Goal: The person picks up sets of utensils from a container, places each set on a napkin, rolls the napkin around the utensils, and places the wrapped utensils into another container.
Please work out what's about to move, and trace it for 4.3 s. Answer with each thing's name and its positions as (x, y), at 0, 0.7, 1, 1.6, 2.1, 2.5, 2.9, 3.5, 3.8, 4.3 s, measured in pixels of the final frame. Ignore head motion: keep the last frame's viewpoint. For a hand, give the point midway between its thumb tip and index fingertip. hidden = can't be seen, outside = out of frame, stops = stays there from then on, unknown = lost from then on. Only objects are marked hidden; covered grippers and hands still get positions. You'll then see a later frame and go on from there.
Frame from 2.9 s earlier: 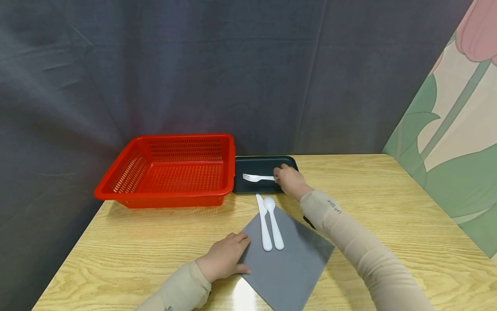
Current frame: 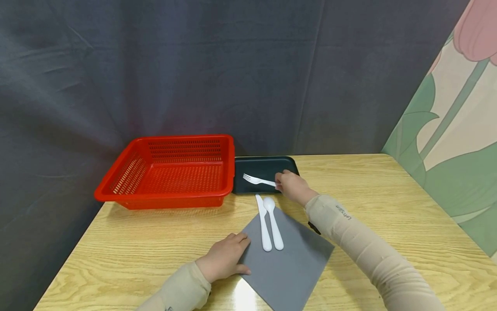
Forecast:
white plastic fork: (265, 181) (265, 183) (265, 184) (265, 185) (266, 187) (266, 188) (267, 189) (268, 192) stops
right hand: (283, 187) (283, 189) (284, 190) (284, 193) (283, 195) (285, 197) (284, 198) (285, 201) (284, 202) (284, 205)

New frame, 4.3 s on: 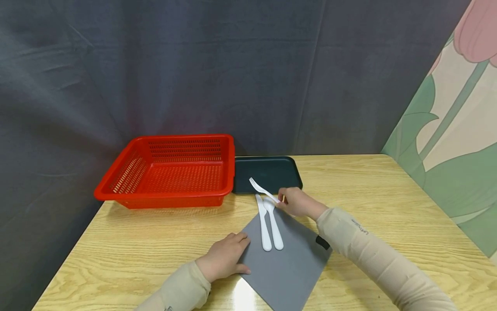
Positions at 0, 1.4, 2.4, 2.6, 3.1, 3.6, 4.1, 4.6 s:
white plastic fork: (269, 195) (275, 205) (278, 211) (279, 212) (280, 214) (282, 218) (283, 219) (281, 222)
right hand: (284, 205) (286, 214) (288, 220) (288, 222) (288, 224) (289, 227) stops

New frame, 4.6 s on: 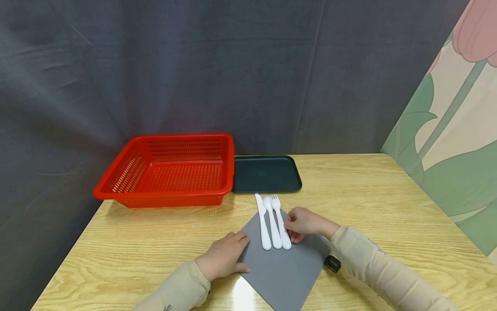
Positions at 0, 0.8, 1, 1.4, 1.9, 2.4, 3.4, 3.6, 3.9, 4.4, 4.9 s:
right hand: (291, 228) (290, 230) (289, 230) (290, 230) (289, 229) (289, 229) (289, 229) (289, 229) (290, 228) (295, 230) (301, 241)

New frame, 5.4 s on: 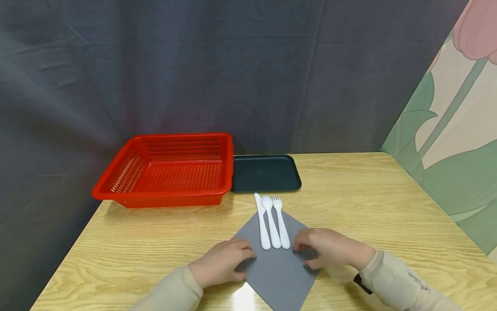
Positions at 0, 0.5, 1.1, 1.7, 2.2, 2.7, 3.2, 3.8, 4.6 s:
gray cloth napkin: (281, 257) (281, 257) (279, 257) (278, 257) (278, 254) (279, 252) (277, 241) (274, 232) (273, 231)
left hand: (256, 267) (255, 271) (253, 272) (256, 272) (258, 266) (255, 253) (250, 250) (240, 249) (238, 247)
right hand: (306, 259) (314, 271) (314, 270) (312, 265) (312, 257) (312, 260) (311, 247) (313, 243) (315, 238)

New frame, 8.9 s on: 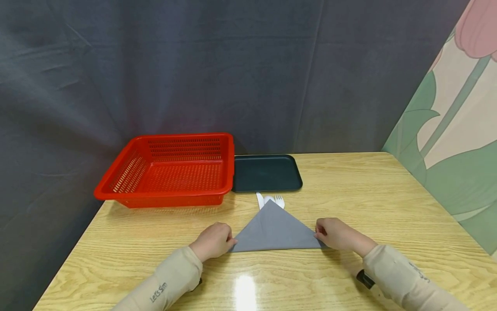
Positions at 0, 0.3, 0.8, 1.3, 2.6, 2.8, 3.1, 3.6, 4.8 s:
left hand: (237, 246) (237, 246) (238, 245) (251, 234) (265, 244) (265, 243) (267, 242) (267, 240) (266, 238)
right hand: (322, 237) (322, 237) (321, 237) (312, 233) (297, 234) (296, 232) (295, 229) stops

